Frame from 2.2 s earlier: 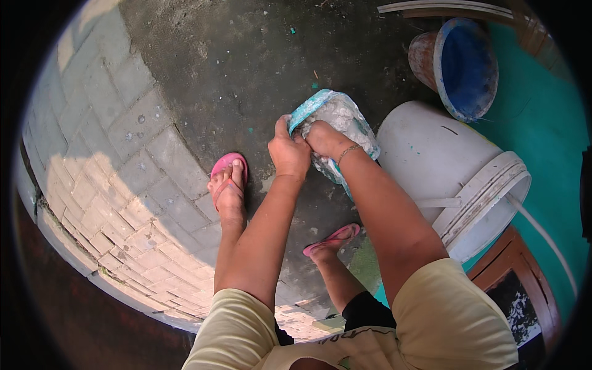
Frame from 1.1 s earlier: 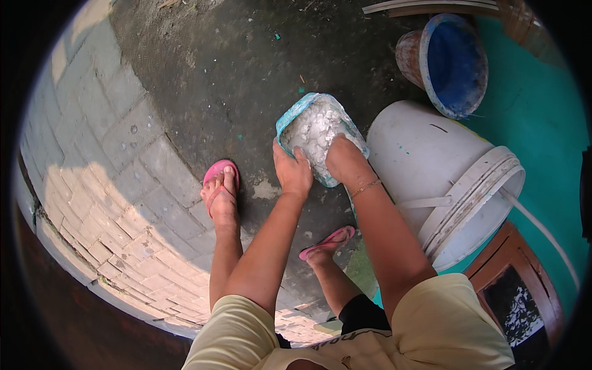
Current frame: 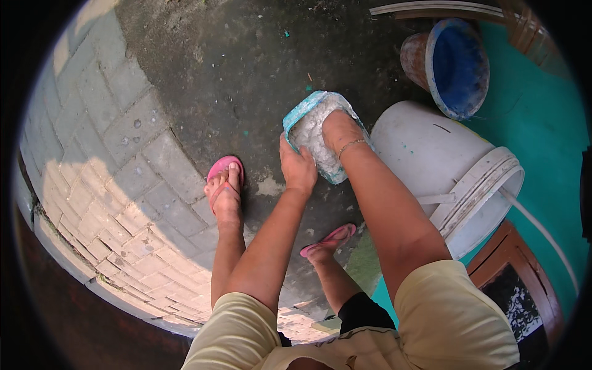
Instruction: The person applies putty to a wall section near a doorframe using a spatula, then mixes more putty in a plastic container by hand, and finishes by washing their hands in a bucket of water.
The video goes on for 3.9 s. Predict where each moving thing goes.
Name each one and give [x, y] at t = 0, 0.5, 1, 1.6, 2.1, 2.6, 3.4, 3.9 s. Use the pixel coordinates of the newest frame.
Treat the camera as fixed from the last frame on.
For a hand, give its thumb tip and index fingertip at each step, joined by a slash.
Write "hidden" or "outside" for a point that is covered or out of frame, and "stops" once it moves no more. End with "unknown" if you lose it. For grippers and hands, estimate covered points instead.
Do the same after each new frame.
putty knife with teal handle: hidden hidden hidden hidden [332, 165] [341, 149] [374, 147] [375, 131]
left hand: [301, 148]/[282, 133] [300, 149]/[281, 135] [298, 150]/[280, 136] [300, 147]/[282, 133] [298, 148]/[282, 131] [300, 147]/[282, 131] [302, 149]/[276, 133] [296, 151]/[278, 121]
right hand: [331, 131]/[334, 127] [334, 138]/[336, 137] [329, 164]/[330, 161] [332, 175]/[333, 172] [325, 159]/[327, 165] [347, 161]/[351, 155] [386, 164]/[385, 146] [372, 140]/[369, 128]

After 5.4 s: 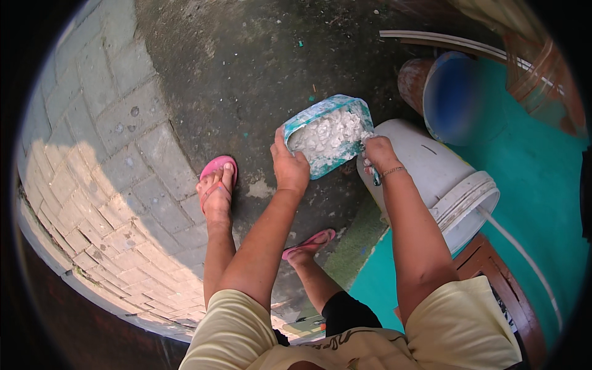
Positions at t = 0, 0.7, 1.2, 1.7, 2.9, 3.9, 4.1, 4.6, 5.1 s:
putty knife with teal handle: [366, 144] [363, 145] [341, 155] [358, 152] [336, 143] [346, 158] [340, 157] [324, 165] [338, 155]
right hand: [367, 142]/[362, 147] [364, 150]/[358, 156] [345, 161]/[341, 160] [360, 140]/[352, 146] [341, 146]/[336, 145] [347, 159]/[348, 169] [336, 140]/[333, 152] [319, 155]/[321, 167] [339, 160]/[335, 160]

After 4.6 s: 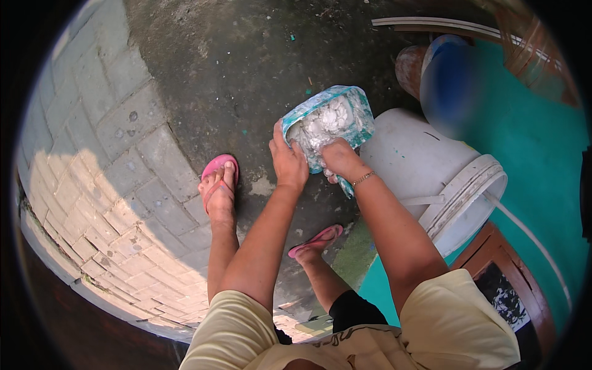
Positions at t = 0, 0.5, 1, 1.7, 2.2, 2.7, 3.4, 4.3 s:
putty knife with teal handle: [325, 158] [339, 148] [325, 157] [332, 156] [343, 157] [355, 151] [341, 156] [329, 154]
left hand: [293, 142]/[280, 120] [288, 143]/[273, 121] [289, 144]/[274, 122] [295, 138]/[283, 120] [292, 144]/[281, 134] [313, 140]/[298, 125] [305, 156]/[294, 142] [311, 131]/[297, 117]
right hand: [319, 149]/[322, 161] [339, 153]/[336, 153] [331, 161]/[328, 161] [327, 160]/[327, 167] [345, 156]/[345, 167] [349, 150]/[347, 157] [339, 164]/[338, 170] [326, 149]/[323, 155]

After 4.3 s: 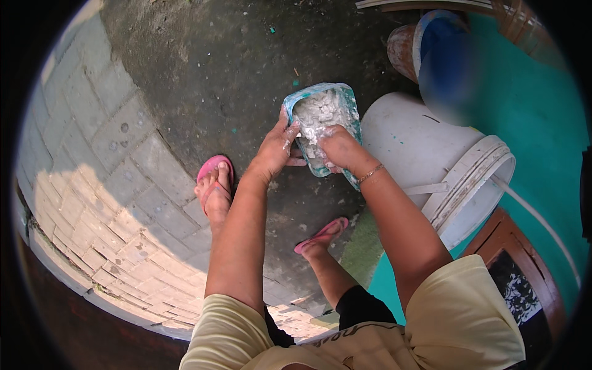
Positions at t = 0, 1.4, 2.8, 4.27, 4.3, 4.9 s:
putty knife with teal handle: [322, 145] [335, 129] [329, 136] [324, 156] [324, 156] [327, 166]
left hand: [299, 124]/[286, 110] [298, 125]/[281, 108] [298, 125]/[282, 108] [326, 173]/[327, 176] [325, 173]/[326, 176] [325, 180]/[321, 187]
right hand: [318, 140]/[316, 147] [334, 133]/[334, 136] [331, 142]/[338, 151] [327, 143]/[314, 139] [327, 143]/[314, 138] [337, 121]/[330, 118]

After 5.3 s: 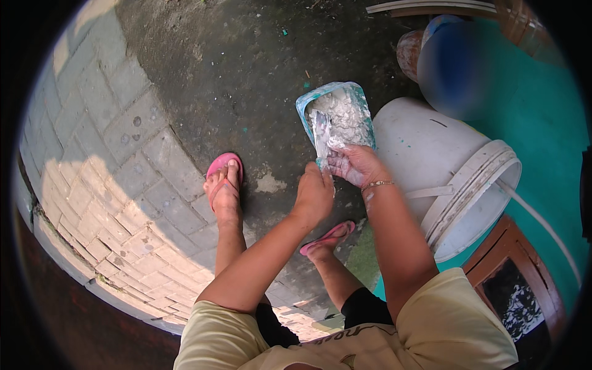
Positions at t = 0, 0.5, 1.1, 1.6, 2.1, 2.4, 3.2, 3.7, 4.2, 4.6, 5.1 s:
putty knife with teal handle: [322, 154] [329, 158] [334, 168] [286, 116] [279, 109] [277, 110] [284, 110] [283, 107] [284, 108] [289, 110] [301, 118]
left hand: [326, 171]/[321, 175] [332, 172]/[330, 177] [334, 180]/[330, 188] [290, 141]/[281, 146] [303, 130]/[288, 129] [301, 131]/[285, 130] [310, 130]/[292, 125] [304, 130]/[291, 125] [303, 130]/[291, 126] [307, 130]/[296, 128] [314, 142]/[304, 137]
right hand: [333, 144]/[326, 144] [339, 123]/[336, 119] [334, 127]/[330, 125] [337, 126]/[346, 115] [328, 111]/[325, 110] [336, 110]/[336, 112] [335, 123]/[342, 116] [337, 129]/[337, 122] [332, 135]/[336, 131] [331, 132]/[337, 132] [339, 135]/[339, 136]

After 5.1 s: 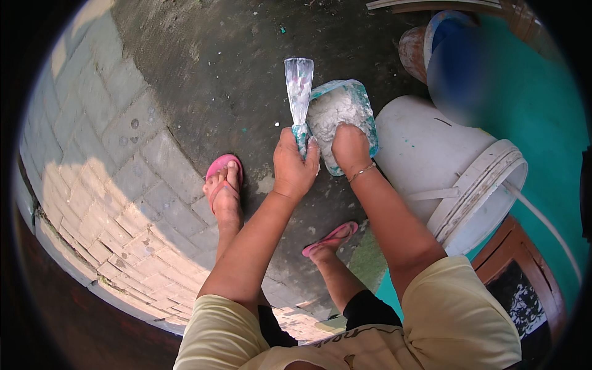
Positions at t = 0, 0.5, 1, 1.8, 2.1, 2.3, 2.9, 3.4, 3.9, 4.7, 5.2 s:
teal plastic putty container: [339, 125] [339, 125] [332, 127] [321, 137] [325, 139] [324, 141] [335, 146] [335, 147] [333, 146] [345, 137] [345, 137]
putty knife with teal handle: [299, 118] [352, 151] [373, 141] [366, 158] [366, 158] [365, 165] [376, 171] [371, 167] [345, 176] [346, 162] [367, 161]
left hand: [313, 143]/[302, 138] [352, 180]/[341, 173] [301, 115]/[295, 102] [285, 152]/[268, 149] [288, 153]/[279, 153] [295, 168]/[291, 165] [301, 169]/[289, 165] [296, 163]/[293, 156] [295, 164]/[292, 157] [301, 154]/[302, 157] [383, 208]/[379, 208]
right hand: [339, 135]/[339, 136] [352, 154]/[345, 150] [379, 170]/[384, 152] [360, 154]/[369, 145] [368, 158]/[367, 149] [366, 170]/[364, 161] [369, 188]/[369, 187] [368, 181]/[366, 179] [342, 190]/[343, 189] [343, 180]/[345, 166] [343, 211]/[337, 205]

